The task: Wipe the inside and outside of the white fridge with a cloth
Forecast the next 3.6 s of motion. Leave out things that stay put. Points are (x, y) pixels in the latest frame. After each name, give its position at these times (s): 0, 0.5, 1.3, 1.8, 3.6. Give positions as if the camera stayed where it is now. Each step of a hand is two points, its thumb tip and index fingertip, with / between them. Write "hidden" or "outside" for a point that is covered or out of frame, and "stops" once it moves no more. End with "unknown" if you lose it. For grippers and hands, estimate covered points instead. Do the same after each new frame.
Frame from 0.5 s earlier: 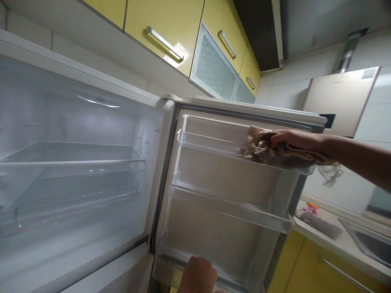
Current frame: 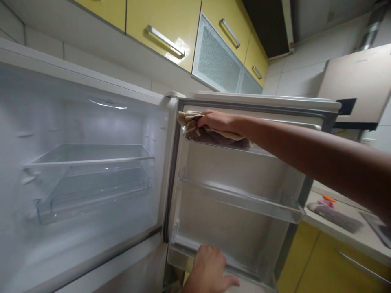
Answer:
brown and cream patterned cloth: hidden hidden (265, 138) (210, 127) outside
left hand: (242, 286)/(222, 270) (241, 289)/(222, 270) (242, 280)/(224, 266) (242, 278)/(222, 261) outside

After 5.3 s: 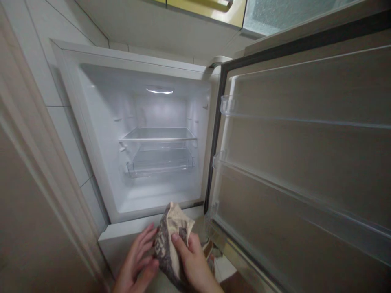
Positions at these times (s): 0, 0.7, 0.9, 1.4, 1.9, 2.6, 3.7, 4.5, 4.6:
brown and cream patterned cloth: (172, 243) (176, 242) (175, 238) (172, 248) (172, 239) (172, 241) (173, 254) (171, 246) (171, 246)
right hand: (178, 233)/(174, 234) (174, 238)/(174, 229) (170, 242)/(170, 233) (184, 241)/(178, 257) (184, 238)/(177, 249) (175, 238)/(168, 241) (181, 239)/(176, 243) (174, 255)/(170, 263) (172, 255)/(168, 262)

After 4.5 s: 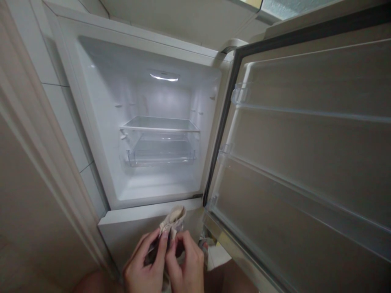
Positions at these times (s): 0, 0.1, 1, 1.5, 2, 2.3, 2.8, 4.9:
brown and cream patterned cloth: (171, 234) (171, 234) (178, 256) (195, 280) (197, 282) (199, 272) (169, 253) (149, 246)
left hand: (167, 234)/(165, 232) (167, 235)/(166, 233) (172, 248)/(174, 229) (172, 281)/(185, 265) (180, 266)/(186, 266) (177, 246)/(181, 251) (157, 226)/(159, 234) (142, 224)/(136, 217)
right hand: (173, 242)/(169, 249) (172, 241)/(167, 248) (186, 259)/(187, 260) (211, 278)/(209, 273) (212, 283)/(209, 276) (219, 258)/(215, 257) (195, 236)/(193, 235) (156, 239)/(161, 214)

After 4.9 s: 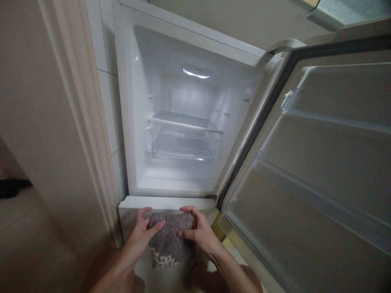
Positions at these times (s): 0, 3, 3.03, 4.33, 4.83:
clear plastic fridge drawer: (183, 147) (183, 147) (183, 147) (179, 183) (176, 219)
left hand: (163, 215)/(155, 207) (144, 204)/(159, 186) (144, 203)/(159, 186) (173, 212)/(179, 200) (168, 262)/(178, 240)

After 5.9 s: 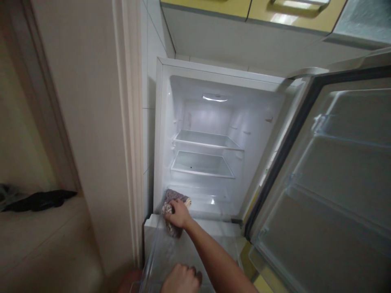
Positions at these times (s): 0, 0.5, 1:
brown and cream patterned cloth: (175, 210) (199, 236) (185, 205)
left hand: (193, 290)/(197, 283) (184, 280)/(192, 283) (191, 281)/(195, 281)
right hand: (165, 218)/(168, 207) (202, 253)/(196, 241) (179, 211)/(181, 201)

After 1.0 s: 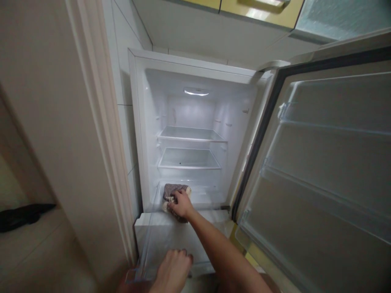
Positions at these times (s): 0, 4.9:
brown and cream patterned cloth: (175, 199) (158, 223)
left hand: (185, 267)/(189, 266) (160, 228)/(167, 221)
right hand: (169, 206)/(171, 196) (202, 249)/(189, 262)

